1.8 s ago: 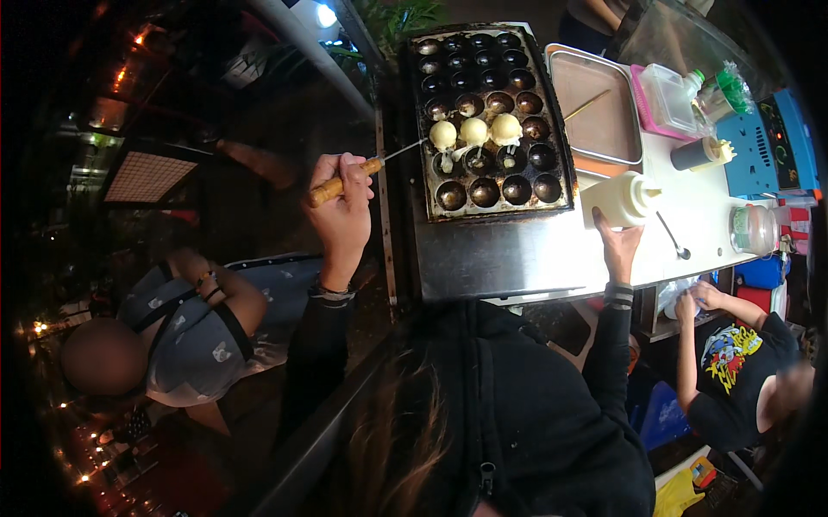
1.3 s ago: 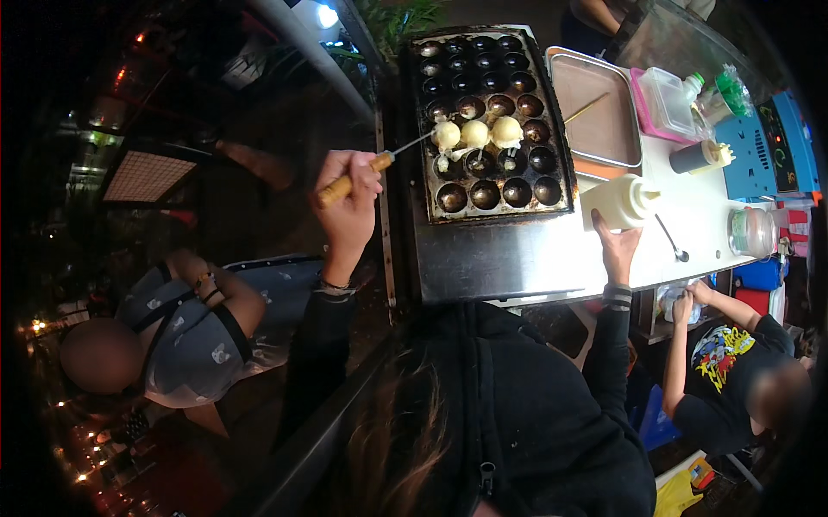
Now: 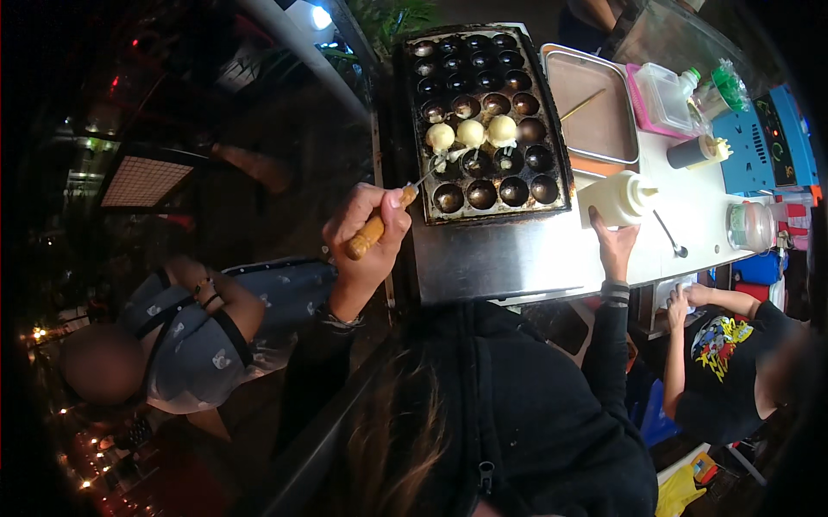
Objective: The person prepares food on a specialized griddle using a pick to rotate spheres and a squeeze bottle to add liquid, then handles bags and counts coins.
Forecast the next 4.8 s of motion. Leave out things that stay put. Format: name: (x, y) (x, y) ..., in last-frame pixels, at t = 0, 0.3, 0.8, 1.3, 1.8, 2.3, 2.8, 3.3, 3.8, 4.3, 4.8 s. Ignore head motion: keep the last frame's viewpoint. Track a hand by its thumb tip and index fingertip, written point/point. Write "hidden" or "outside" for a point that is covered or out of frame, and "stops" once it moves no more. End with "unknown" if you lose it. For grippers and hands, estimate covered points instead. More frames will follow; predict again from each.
metal pick with wooden handle: (401, 202) (421, 213) (409, 217) (390, 204) (366, 164) (373, 159) (381, 162) (396, 126) (367, 154) (447, 200) (424, 173)
squeeze bottle of pale batter: (615, 200) (614, 199) (616, 200) (616, 199) (616, 197) (616, 197) (614, 198) (618, 193) (628, 169) (629, 180) (631, 182)
left hand: (402, 195)/(399, 200) (420, 207)/(412, 215) (412, 204)/(400, 215) (388, 191)/(383, 200) (347, 153)/(358, 161) (346, 156)/(360, 160) (367, 140)/(371, 156) (397, 101)/(392, 120) (343, 137)/(355, 151) (452, 185)/(447, 186) (438, 156)/(428, 163)
right hand: (589, 211)/(614, 197) (589, 211)/(613, 197) (590, 211)/(614, 197) (591, 210)/(612, 197) (590, 209)/(614, 194) (590, 210)/(613, 194) (589, 210)/(614, 194) (588, 202)/(625, 186) (600, 188)/(629, 152) (605, 194)/(637, 161) (607, 194)/(641, 163)

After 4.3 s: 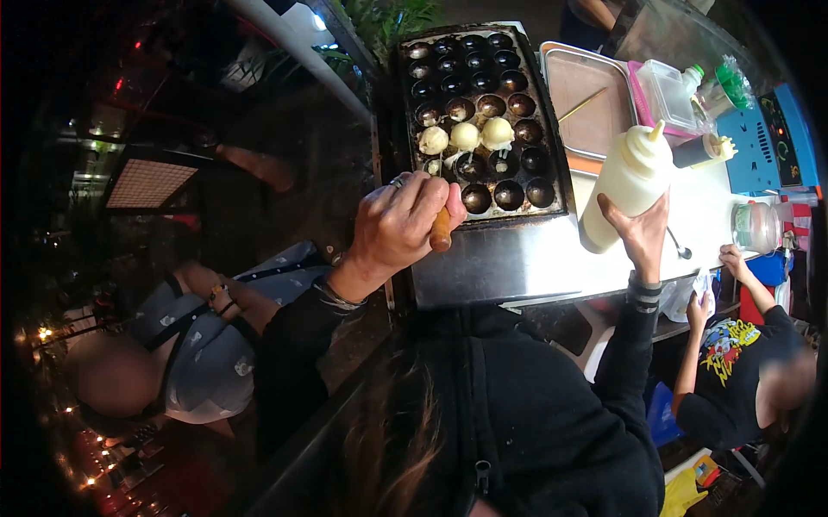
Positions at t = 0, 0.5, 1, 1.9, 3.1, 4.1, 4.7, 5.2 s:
metal pick with wooden handle: (441, 207) (420, 179) (364, 154) (368, 158) (368, 157) (358, 180) (394, 157) (394, 150)
squeeze bottle of pale batter: (629, 184) (632, 185) (624, 177) (519, 168) (514, 159) (681, 176) (696, 233) (697, 226)
left hand: (447, 192)/(441, 192) (432, 162)/(423, 169) (339, 143)/(354, 152) (345, 155)/(354, 166) (339, 155)/(354, 163) (317, 176)/(337, 179) (375, 142)/(385, 154) (360, 142)/(376, 148)
right hand: (604, 198)/(638, 164) (607, 198)/(642, 165) (603, 193)/(635, 153) (538, 211)/(545, 145) (542, 194)/(536, 130) (654, 209)/(685, 152) (688, 244)/(714, 214) (682, 235)/(702, 215)

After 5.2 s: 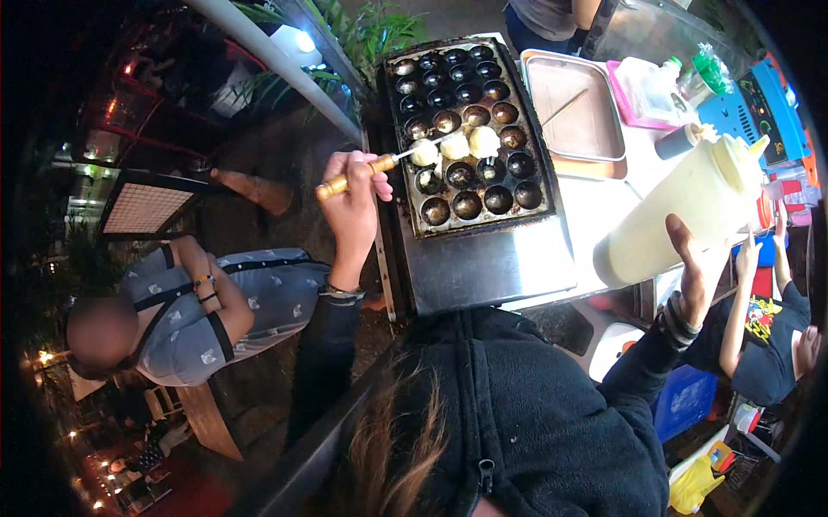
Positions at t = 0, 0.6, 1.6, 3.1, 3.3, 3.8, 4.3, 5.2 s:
metal pick with wooden handle: (386, 163) (386, 114) (386, 115) (375, 155) (373, 156) (378, 155) (432, 202) (399, 143)
squeeze bottle of pale batter: (683, 209) (660, 213) (600, 285) (531, 159) (530, 162) (528, 163) (563, 137) (684, 212)
pale takoyaki ball: (454, 146) (454, 146) (454, 146) (442, 131) (442, 132) (445, 135) (455, 146) (457, 146)
left hand: (353, 156)/(368, 161) (361, 86)/(372, 104) (370, 89)/(382, 108) (342, 149)/(360, 152) (339, 150)/(358, 154) (344, 149)/(364, 153) (430, 214)/(429, 203) (394, 130)/(398, 139)
right hand: (668, 219)/(687, 199) (643, 233)/(660, 210) (607, 331)/(579, 245) (553, 198)/(558, 133) (554, 199)/(556, 140) (554, 198)/(557, 141) (572, 190)/(586, 117) (676, 217)/(694, 193)

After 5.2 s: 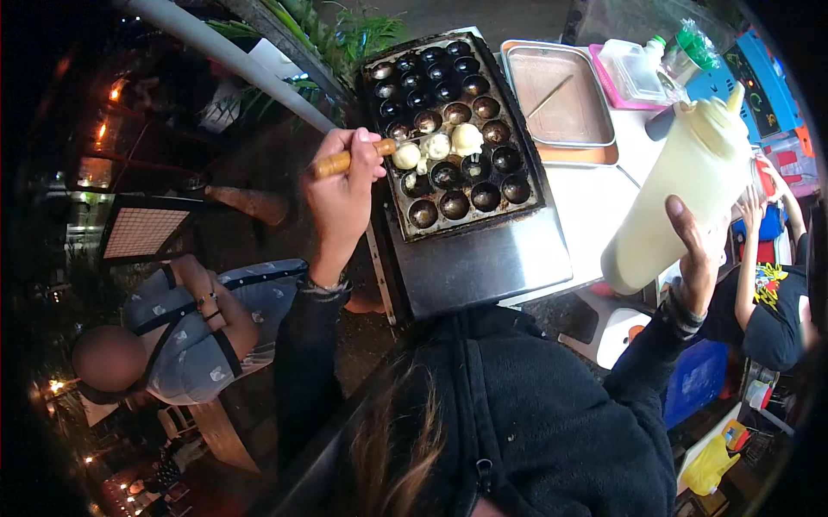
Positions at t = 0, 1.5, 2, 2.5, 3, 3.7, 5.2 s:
metal pick with wooden handle: (376, 150) (380, 126) (388, 113) (408, 123) (411, 139) (393, 147) (392, 147)
squeeze bottle of pale batter: (677, 194) (667, 201) (664, 199) (643, 189) (610, 191) (581, 175) (606, 150)
pale takoyaki ball: (466, 140) (467, 138) (470, 139) (481, 152) (481, 162) (478, 162) (462, 138)
left hand: (370, 138)/(376, 146) (347, 105)/(365, 117) (359, 86)/(377, 100) (387, 97)/(402, 114) (390, 114)/(406, 133) (366, 125)/(383, 139) (367, 128)/(386, 138)
right hand: (668, 200)/(686, 173) (660, 197)/(668, 181) (659, 194)/(667, 182) (625, 199)/(654, 170) (589, 197)/(636, 144) (573, 203)/(598, 136) (602, 178)/(623, 123)

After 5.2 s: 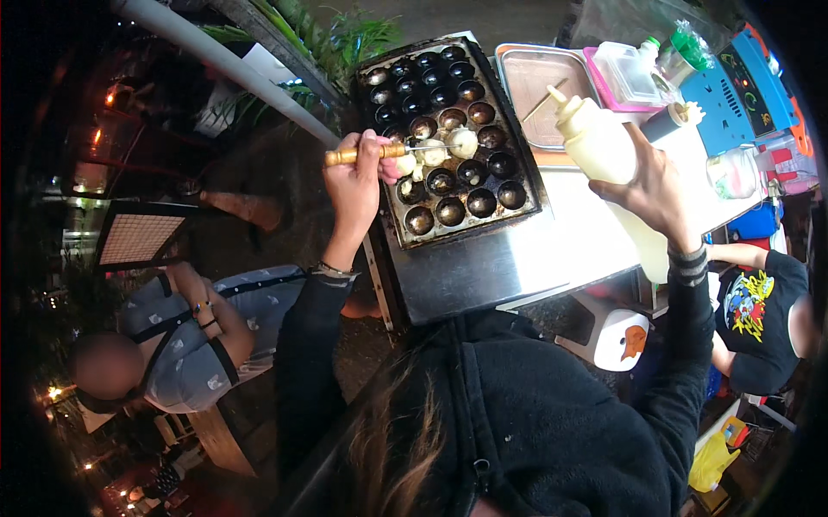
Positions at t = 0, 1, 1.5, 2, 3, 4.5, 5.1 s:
metal pick with wooden handle: (392, 151) (323, 179) (337, 191) (328, 211) (363, 222) (383, 207) (365, 207)
squeeze bottle of pale batter: (605, 155) (623, 205) stops
left hand: (368, 132)/(387, 142) (290, 169)/(308, 175) (305, 186)/(323, 189) (295, 209)/(311, 212) (345, 221)/(349, 222) (367, 202)/(370, 203) (340, 207)/(351, 207)
right hand: (601, 184)/(621, 129) (600, 208)/(641, 196) (604, 244)/(621, 234) (603, 247)/(604, 238) stops

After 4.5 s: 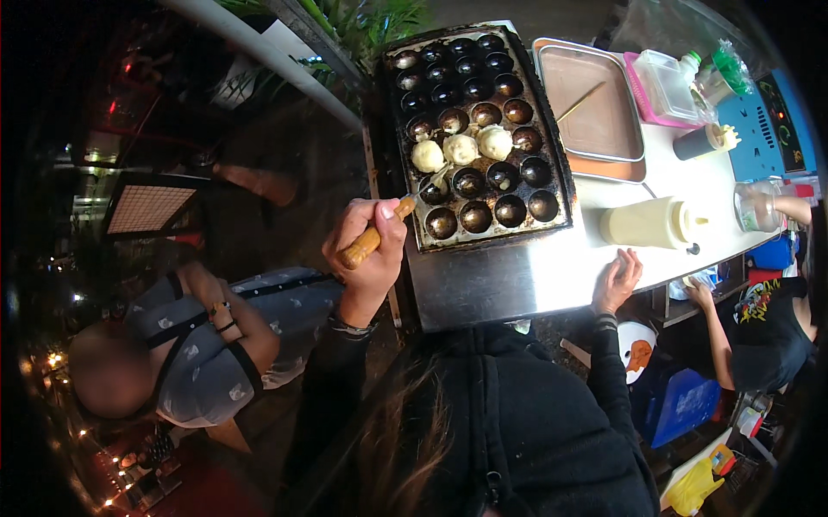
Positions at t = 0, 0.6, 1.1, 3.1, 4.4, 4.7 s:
metal pick with wooden handle: (402, 209) (384, 210) (386, 189) (384, 183) (395, 174) (381, 185)
squeeze bottle of pale batter: (649, 224) (649, 224) (649, 224) (649, 224) (669, 213) (680, 208)
left hand: (386, 203)/(389, 204) (357, 209)/(369, 208) (351, 195)/(367, 192) (354, 175)/(367, 180) (373, 164)/(386, 170) (359, 176)/(369, 184)
right hand: (619, 263)/(622, 253) (619, 262)/(622, 253) (619, 262)/(622, 253) (618, 260)/(622, 252) (638, 210)/(680, 206) (645, 208)/(684, 200)

